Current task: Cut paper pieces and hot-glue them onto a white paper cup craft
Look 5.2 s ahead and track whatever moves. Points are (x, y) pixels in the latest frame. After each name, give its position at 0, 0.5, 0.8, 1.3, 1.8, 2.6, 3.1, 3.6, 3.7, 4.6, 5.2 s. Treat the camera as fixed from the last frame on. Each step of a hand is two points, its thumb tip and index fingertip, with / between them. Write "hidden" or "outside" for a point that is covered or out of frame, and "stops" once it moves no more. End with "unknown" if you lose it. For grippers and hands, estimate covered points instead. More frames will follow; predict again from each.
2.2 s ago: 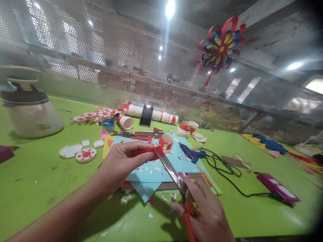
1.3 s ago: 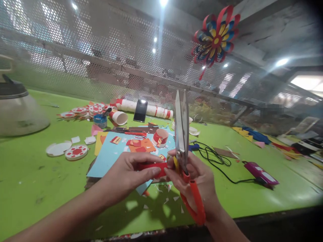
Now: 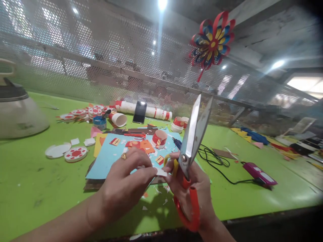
scissors with red and yellow handles: (186, 165) (179, 159) (174, 172) (172, 182) (174, 181) (178, 187) (178, 187) (179, 188) stops
red paper strip: (158, 172) (153, 168) (139, 148) (139, 157) (141, 158) (141, 158) (143, 157) (142, 157) (142, 157) (144, 160) (144, 161)
left hand: (149, 174)/(161, 176) (160, 166)/(158, 176) (143, 144)/(142, 150) (148, 150)/(144, 158) (149, 153)/(144, 160) (148, 151)/(148, 157) (149, 153)/(149, 157) (149, 153)/(148, 158) (149, 154)/(149, 158) (151, 156)/(148, 160) (151, 155)/(148, 161)
right hand: (164, 176)/(171, 158) (167, 165)/(167, 151) (174, 172)/(163, 179) (180, 202)/(159, 185) (172, 193)/(168, 197) (171, 206)/(165, 187) (170, 209)/(168, 181) (171, 211)/(165, 187) (171, 211)/(165, 186) (172, 212)/(167, 190) (173, 204)/(168, 193)

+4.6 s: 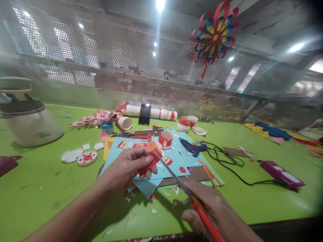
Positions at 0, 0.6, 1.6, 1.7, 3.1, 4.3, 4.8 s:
scissors with red and yellow handles: (188, 194) (186, 193) (180, 192) (179, 192) (190, 170) (195, 188) (195, 188)
red paper strip: (149, 163) (149, 163) (145, 165) (146, 165) (147, 160) (156, 172) (122, 156)
small red and white paper piece: hidden hidden hidden hidden hidden (162, 140) (164, 148)
left hand: (156, 158)/(153, 162) (157, 157)/(154, 163) (152, 158)/(145, 165) (152, 157)/(146, 164) (151, 152)/(158, 154) (161, 167)/(159, 176) (127, 154)/(130, 154)
right hand: (181, 216)/(175, 193) (182, 208)/(176, 195) (185, 208)/(173, 203) (183, 207)/(173, 206) (181, 169)/(180, 163) (163, 141)/(164, 147) (162, 148)/(165, 155)

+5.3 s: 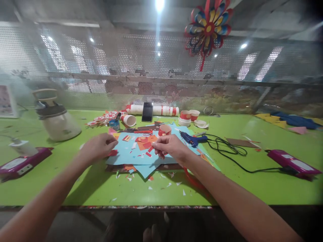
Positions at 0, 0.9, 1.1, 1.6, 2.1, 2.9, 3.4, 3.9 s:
scissors with red and yellow handles: (188, 175) (188, 175) (188, 175) (188, 175) (188, 175) (188, 175) (190, 166) (189, 161)
small red and white paper piece: (154, 143) (158, 132) (157, 134) (155, 133) (154, 137) (159, 140) (152, 135) (152, 135)
left hand: (124, 143)/(121, 145) (158, 131)/(157, 134) (156, 133)/(156, 135) (154, 134)/(154, 131) (158, 140)/(160, 139) (164, 150)/(161, 149) (155, 138)/(153, 138) (153, 136)/(152, 137)
right hand: (151, 144)/(156, 150) (157, 135)/(158, 141) (155, 137)/(156, 143) (160, 134)/(161, 137) (157, 138)/(158, 142) (161, 141)/(158, 142) (195, 163)/(194, 160) (197, 172)/(191, 157)

